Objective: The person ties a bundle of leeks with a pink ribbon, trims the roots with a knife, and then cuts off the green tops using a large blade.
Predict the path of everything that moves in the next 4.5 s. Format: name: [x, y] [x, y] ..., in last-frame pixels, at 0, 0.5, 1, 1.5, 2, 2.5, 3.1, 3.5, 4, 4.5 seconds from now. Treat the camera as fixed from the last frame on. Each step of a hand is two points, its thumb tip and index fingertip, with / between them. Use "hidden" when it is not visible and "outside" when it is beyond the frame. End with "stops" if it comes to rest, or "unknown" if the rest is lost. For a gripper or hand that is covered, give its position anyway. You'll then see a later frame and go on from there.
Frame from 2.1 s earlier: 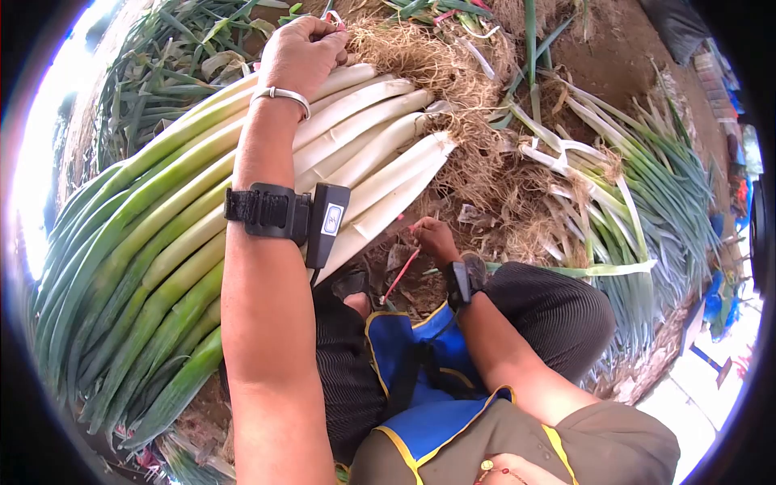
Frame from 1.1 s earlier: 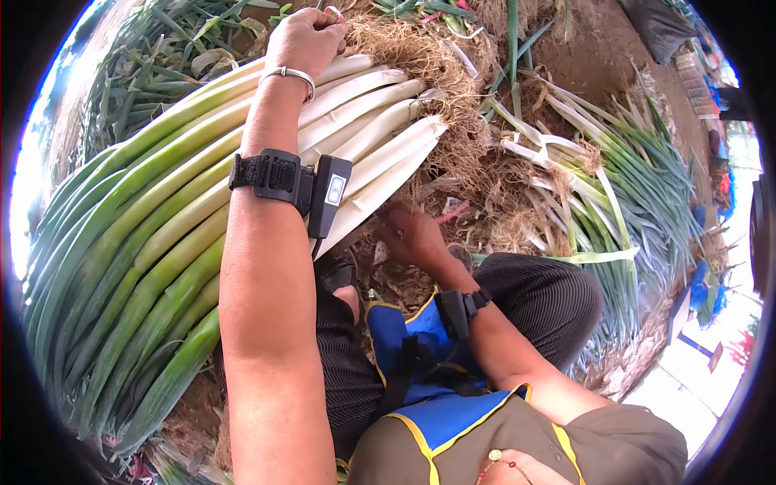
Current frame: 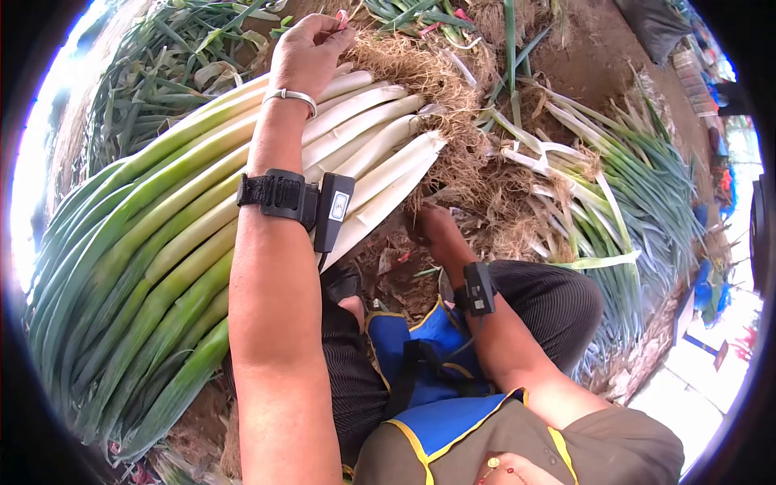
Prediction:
pink ribbon: [343, 18] [425, 244] [368, 149] [409, 123] [350, 138] [294, 7] [283, 26] outside [319, 7] [325, 8]
left hand: [355, 34]/[347, 29] [349, 25]/[339, 23] [332, 15]/[324, 5] [301, 17]/[300, 9] [271, 19]/[257, 12] [249, 36]/[226, 35] [251, 9]/[246, 3] outside [281, 49]/[302, 32] [272, 44]/[269, 52]
right hand: [415, 208]/[409, 212] [445, 282]/[452, 271] [507, 111]/[434, 180] [446, 176]/[370, 123] outside [292, 22]/[287, 22] [297, 19]/[301, 16] [276, 38]/[279, 41] [288, 29]/[279, 34] [290, 38]/[295, 39]

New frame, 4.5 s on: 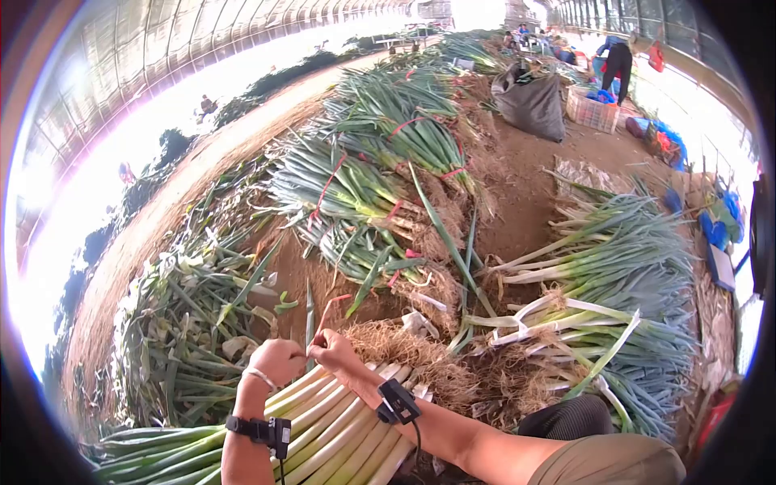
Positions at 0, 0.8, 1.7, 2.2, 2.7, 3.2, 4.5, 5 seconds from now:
pink ribbon: [323, 321] [272, 328] [299, 340] [299, 339] [298, 338] [300, 337] [287, 317] [296, 323]
left hand: [302, 357]/[300, 360] [303, 342]/[309, 342] [301, 346]/[302, 341] [316, 356]/[316, 348] [309, 345]/[314, 346] [310, 347]/[315, 342] [308, 353]/[306, 352] [305, 344]/[306, 344]

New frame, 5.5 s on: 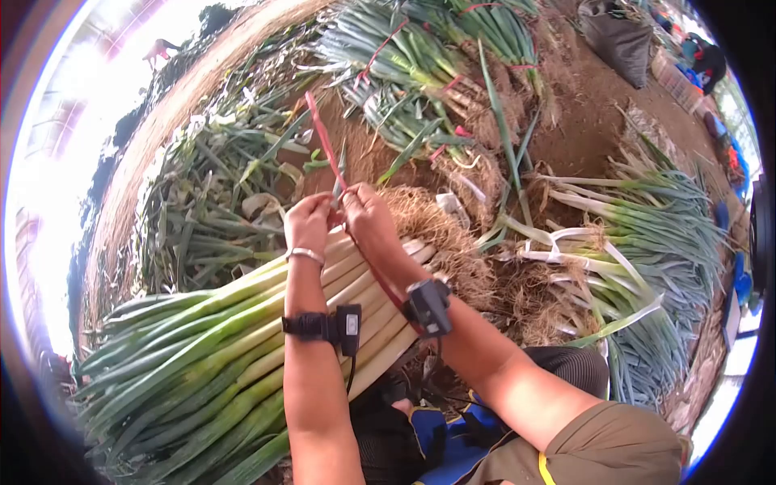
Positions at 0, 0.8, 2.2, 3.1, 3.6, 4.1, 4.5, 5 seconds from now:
pink ribbon: [352, 218] [333, 197] [361, 250] [345, 203] [371, 262] [402, 304] [410, 313] [403, 254]
left hand: [328, 199]/[334, 195] [313, 218]/[313, 215] [331, 233]/[326, 233] [323, 228]/[325, 227] [333, 239]/[332, 229] [396, 255]/[395, 248] [432, 266]/[434, 258] [369, 258]/[379, 240]
right hand: [346, 194]/[341, 199] [328, 193]/[324, 195] [345, 207]/[338, 211] [343, 205]/[339, 204] [347, 210]/[342, 211] [324, 197]/[326, 197] [324, 218]/[322, 224] [326, 255]/[320, 247]

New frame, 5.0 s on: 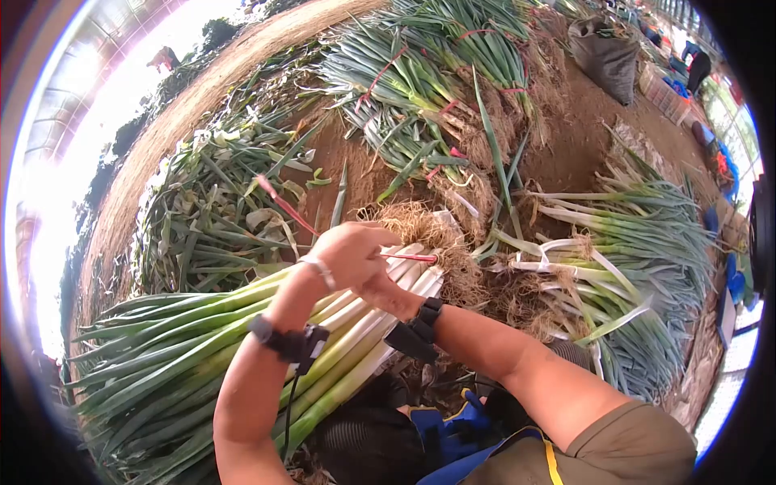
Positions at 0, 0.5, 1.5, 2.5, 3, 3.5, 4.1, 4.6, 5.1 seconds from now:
pink ribbon: [406, 257] [347, 203] [307, 249] [351, 240] [393, 283] [402, 292] [408, 300] stops
left hand: [379, 256]/[388, 241] [355, 224]/[341, 223] [377, 297]/[387, 287] [341, 229]/[336, 229] [382, 267]/[381, 258] [383, 282]/[387, 280] [387, 285]/[384, 283] stops
right hand: [335, 260]/[328, 253] [341, 245]/[339, 244] [328, 258]/[330, 253] [345, 258]/[343, 251] [377, 211]/[381, 214] [379, 210]/[381, 213] stops

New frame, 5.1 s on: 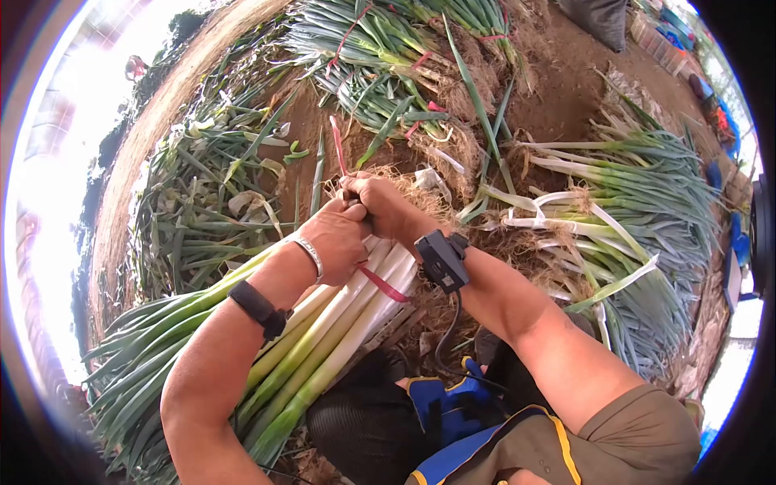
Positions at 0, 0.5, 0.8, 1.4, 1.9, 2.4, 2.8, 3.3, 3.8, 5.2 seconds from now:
pink ribbon: [378, 280] [374, 277] [356, 255] [353, 248] [342, 254] [329, 247] [345, 256] [340, 255] [332, 254] [342, 260]
left hand: [350, 268]/[353, 262] [344, 261]/[346, 259] [309, 227]/[305, 224] [303, 211]/[303, 215] [307, 233]/[310, 219] [292, 235]/[293, 234] [317, 252]/[321, 246] [326, 232]/[322, 225] [320, 231]/[321, 226] [313, 221]/[308, 222]
right hand: [345, 179]/[341, 186] [342, 181]/[338, 182] [330, 188]/[328, 190] [315, 217]/[314, 215] [313, 230]/[312, 217] [314, 229]/[317, 221] [326, 224]/[324, 217] [325, 226]/[323, 212] [325, 220]/[326, 213] [328, 217]/[329, 214]

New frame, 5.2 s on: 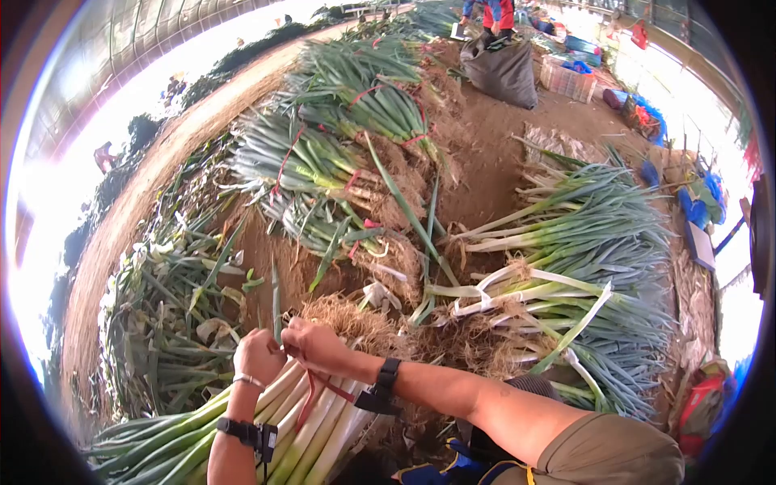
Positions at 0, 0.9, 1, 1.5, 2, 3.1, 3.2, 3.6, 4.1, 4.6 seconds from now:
large bundle of peeled leeks: [261, 434] [261, 434] [261, 434] [261, 434] outside outside outside [228, 464] [222, 464] [210, 462]
pink ribbon: [312, 378] [325, 365] [322, 365] [319, 362] [339, 355] stops
left hand: [279, 349]/[275, 351] [272, 342]/[271, 340] [273, 342]/[271, 340] [253, 361]/[241, 340] outside outside outside outside outside outside
right hand: [291, 346]/[291, 344] [295, 347]/[289, 345] [297, 351]/[292, 349] [308, 341]/[302, 333] outside outside/[236, 476] outside/[217, 459] [172, 439]/[167, 413] [167, 427]/[172, 403] [165, 420]/[173, 400]

